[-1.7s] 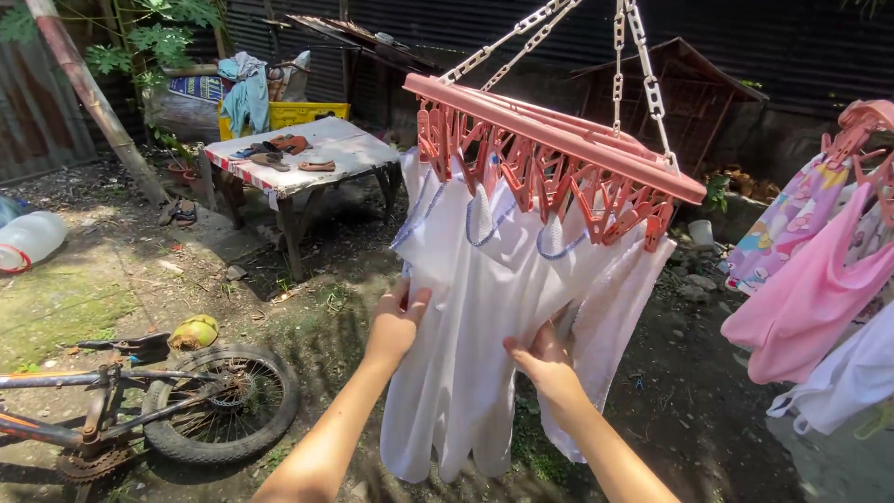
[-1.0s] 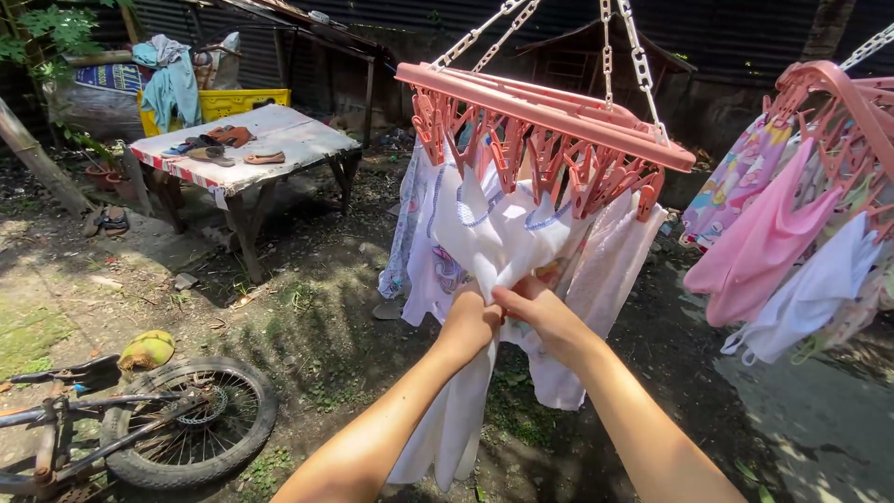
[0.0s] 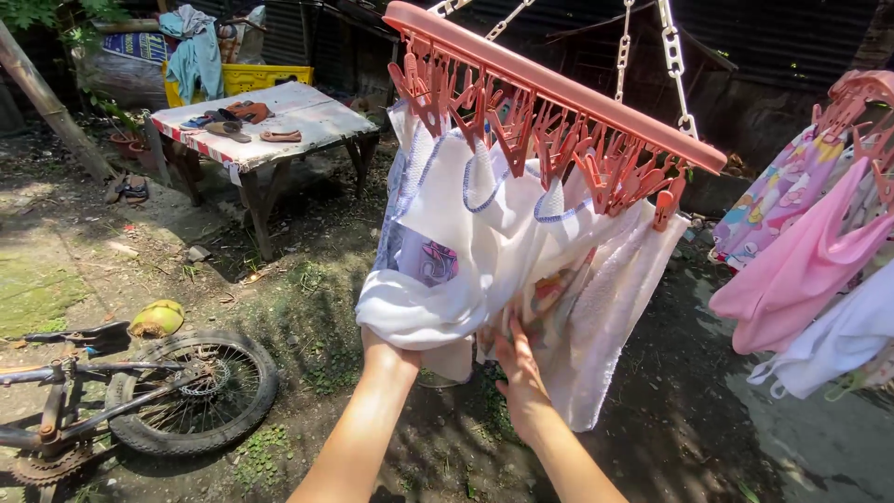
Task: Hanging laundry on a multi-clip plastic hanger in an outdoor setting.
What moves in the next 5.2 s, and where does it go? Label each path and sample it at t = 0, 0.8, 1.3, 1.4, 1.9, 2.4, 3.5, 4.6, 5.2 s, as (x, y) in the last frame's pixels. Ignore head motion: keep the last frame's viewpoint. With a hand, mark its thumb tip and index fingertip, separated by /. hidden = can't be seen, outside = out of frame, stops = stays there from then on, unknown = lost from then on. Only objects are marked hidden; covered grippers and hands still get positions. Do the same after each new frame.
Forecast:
pink rectangular clip hanger: (553, 89) (553, 89) (553, 89) (553, 89) (553, 89) (553, 89) (553, 89) (518, 86) (493, 72)
white cloth with blue trim: (468, 265) (477, 246) (493, 235) (485, 232) (487, 219) (508, 230) (485, 236) stops
left hand: (383, 290)/(400, 281) (375, 292)/(431, 309) (411, 302)/(411, 292) (402, 263)/(450, 283) (386, 212)/(426, 230) (444, 225)/(456, 224) (357, 177)/(339, 159) (468, 128)/(472, 111) (447, 114)/(447, 98)
right hand: (494, 349)/(513, 323) (458, 287)/(452, 282) (489, 261)/(490, 261) (479, 264)/(481, 261) (487, 240)/(468, 231) (499, 248)/(478, 243) (628, 331)/(623, 319) (587, 124)/(583, 109) (553, 125)/(547, 108)

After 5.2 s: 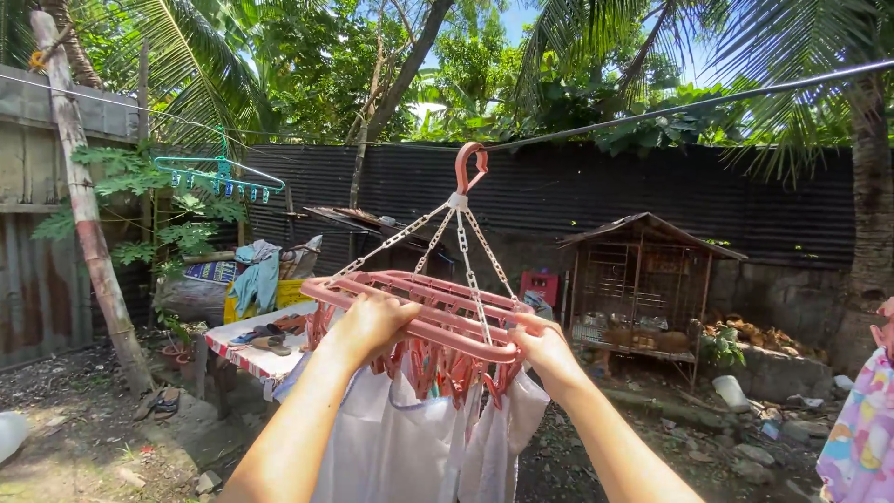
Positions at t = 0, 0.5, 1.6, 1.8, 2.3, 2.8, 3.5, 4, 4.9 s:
pink rectangular clip hanger: (423, 310) (426, 302) (434, 300) (432, 304) (403, 308) (391, 295) (368, 287) (330, 281) (321, 281)
left hand: (409, 331)/(408, 318) (406, 329)/(405, 319) (405, 340)/(401, 328) (399, 330)/(396, 313) (362, 326)/(368, 307) (356, 315)/(355, 303) (338, 301)/(334, 292) (306, 304)/(306, 294) (314, 307)/(308, 297)
right hand: (513, 331)/(510, 314) (506, 325)/(504, 310) (470, 174)/(469, 156) (470, 177)/(463, 156) (452, 173)/(443, 151) (430, 171)/(418, 153) (392, 174)/(387, 158) (372, 176)/(365, 162) (453, 165)/(444, 157)

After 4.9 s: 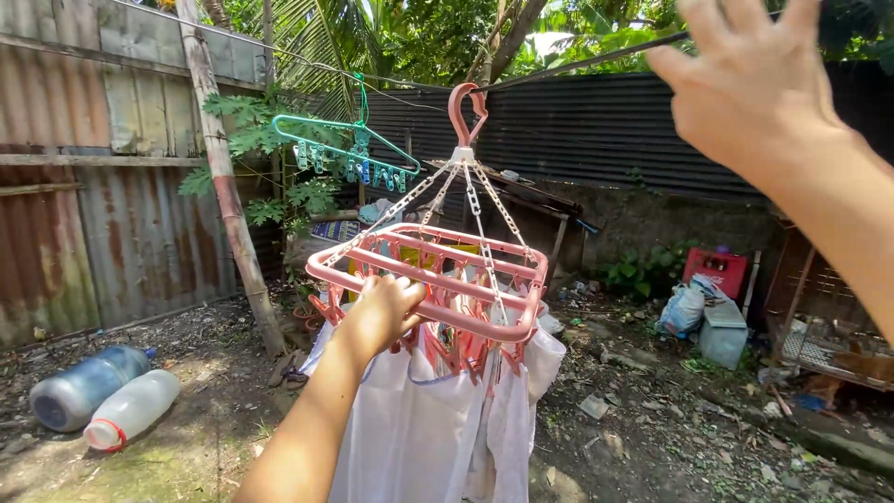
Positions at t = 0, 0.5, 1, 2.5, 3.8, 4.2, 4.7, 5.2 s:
pink rectangular clip hanger: (433, 277) (418, 280) (400, 260) hidden hidden hidden hidden hidden
left hand: (424, 316)/(415, 302) (408, 312)/(411, 263) outside/(424, 456) unknown

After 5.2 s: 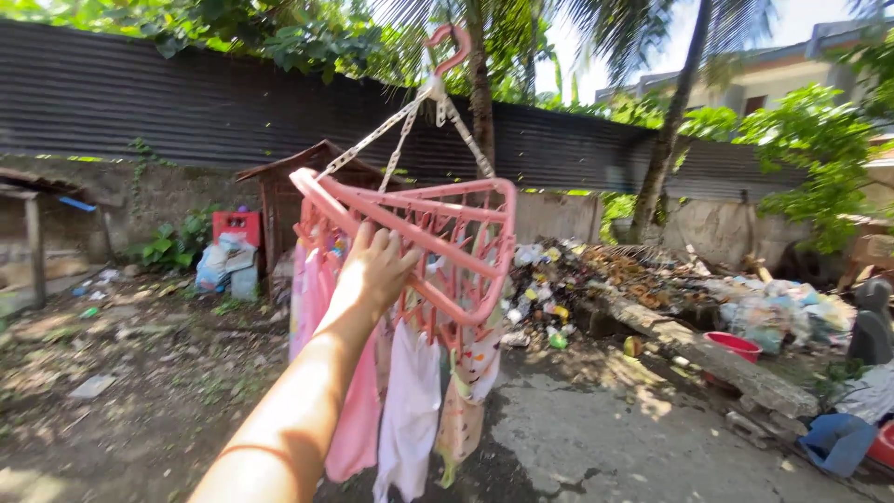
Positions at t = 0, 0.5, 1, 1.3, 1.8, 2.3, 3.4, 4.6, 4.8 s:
bent pink clip hanger: (416, 231) (415, 241) (411, 243) (406, 243) (414, 230) (422, 233) (437, 228) (410, 220) (410, 220)
heart-patterned baby garment: (468, 398) (468, 398) (468, 398) (468, 398) (416, 423) (434, 456) (424, 486) (488, 443) (490, 440)
left hand: (405, 271)/(411, 251) (397, 311)/(400, 275) (394, 292)/(396, 257) (418, 361)/(406, 333) (379, 365)/(366, 345) (453, 391)/(436, 368) (462, 395)/(445, 397) (507, 376)/(510, 360) (522, 366)/(518, 352)
right hand: outside (481, 352)/(463, 320) (474, 338)/(469, 314) (446, 328)/(442, 305) (502, 316)/(492, 308) (439, 325)/(434, 311) (460, 294)/(448, 285) (525, 345)/(518, 335) (530, 340)/(523, 332)

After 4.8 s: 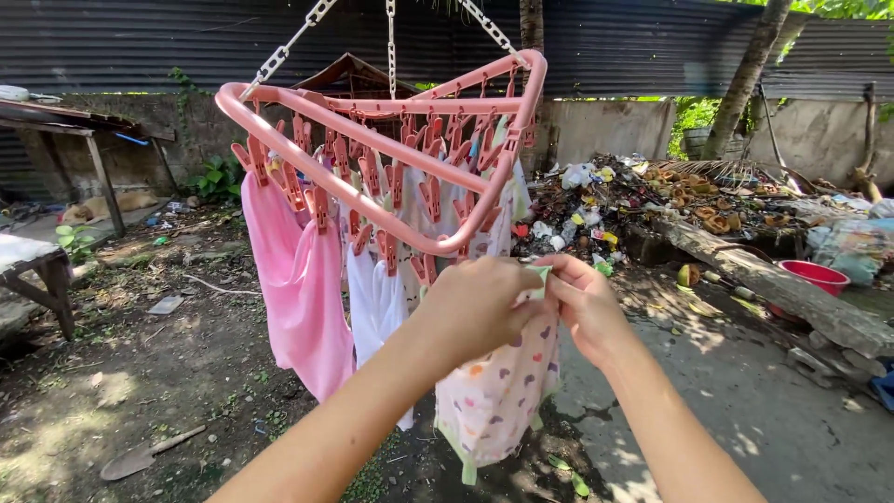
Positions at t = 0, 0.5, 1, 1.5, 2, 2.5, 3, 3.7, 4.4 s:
bent pink clip hanger: (402, 142) (402, 142) (449, 136) (464, 139) (456, 139) (458, 145) (450, 145) (443, 136) (464, 133)
heart-patterned baby garment: (499, 377) (531, 343) (502, 348) (533, 375) (564, 356) (538, 364) (507, 358) (423, 390) (457, 386)
left hand: (532, 300)/(527, 285) (535, 260)/(518, 257) (510, 245)/(501, 254) (502, 254)/(494, 253) (511, 249)/(507, 240) (516, 348)/(502, 304) (481, 317)/(473, 307) (403, 315)/(405, 323) (429, 323)/(434, 325)
right hand: (547, 273)/(539, 263) (541, 243)/(532, 231) (505, 216)/(499, 202) (518, 220)/(504, 215) (525, 226)/(512, 224) (543, 220)/(532, 217) (556, 244)/(547, 226) (428, 272)/(413, 253) (459, 264)/(453, 236)

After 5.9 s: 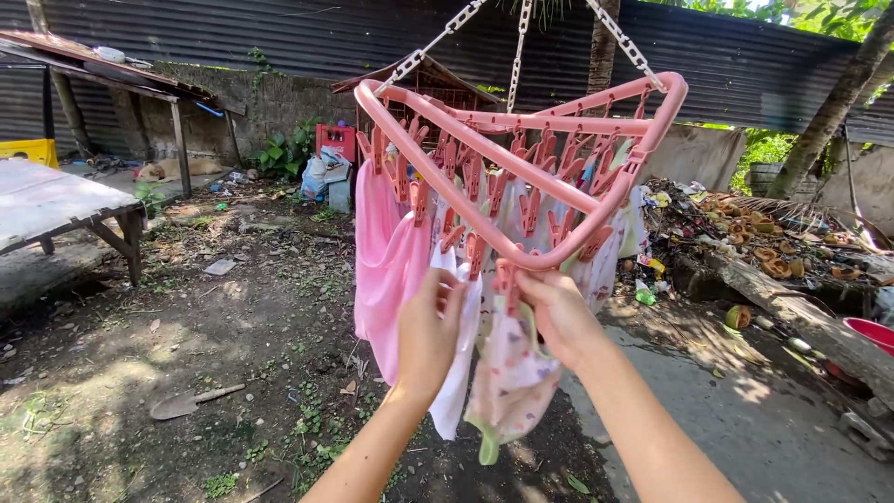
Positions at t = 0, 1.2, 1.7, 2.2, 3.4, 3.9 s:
bent pink clip hanger: (524, 154) (509, 165) (535, 168) (533, 162) stops
small white camisole: (454, 342) (415, 337) (449, 379) (456, 373) (480, 369) (487, 358)
left hand: (466, 290)/(459, 287) (424, 250)/(399, 226) (464, 298)/(457, 282) (487, 304)/(476, 305) (472, 272)/(468, 258) (495, 275)/(495, 273)
right hand: (519, 273)/(504, 266) (479, 261)/(470, 252) (488, 264)/(487, 253) (503, 255)/(496, 248) (517, 258)/(500, 255) (521, 266)/(506, 244)

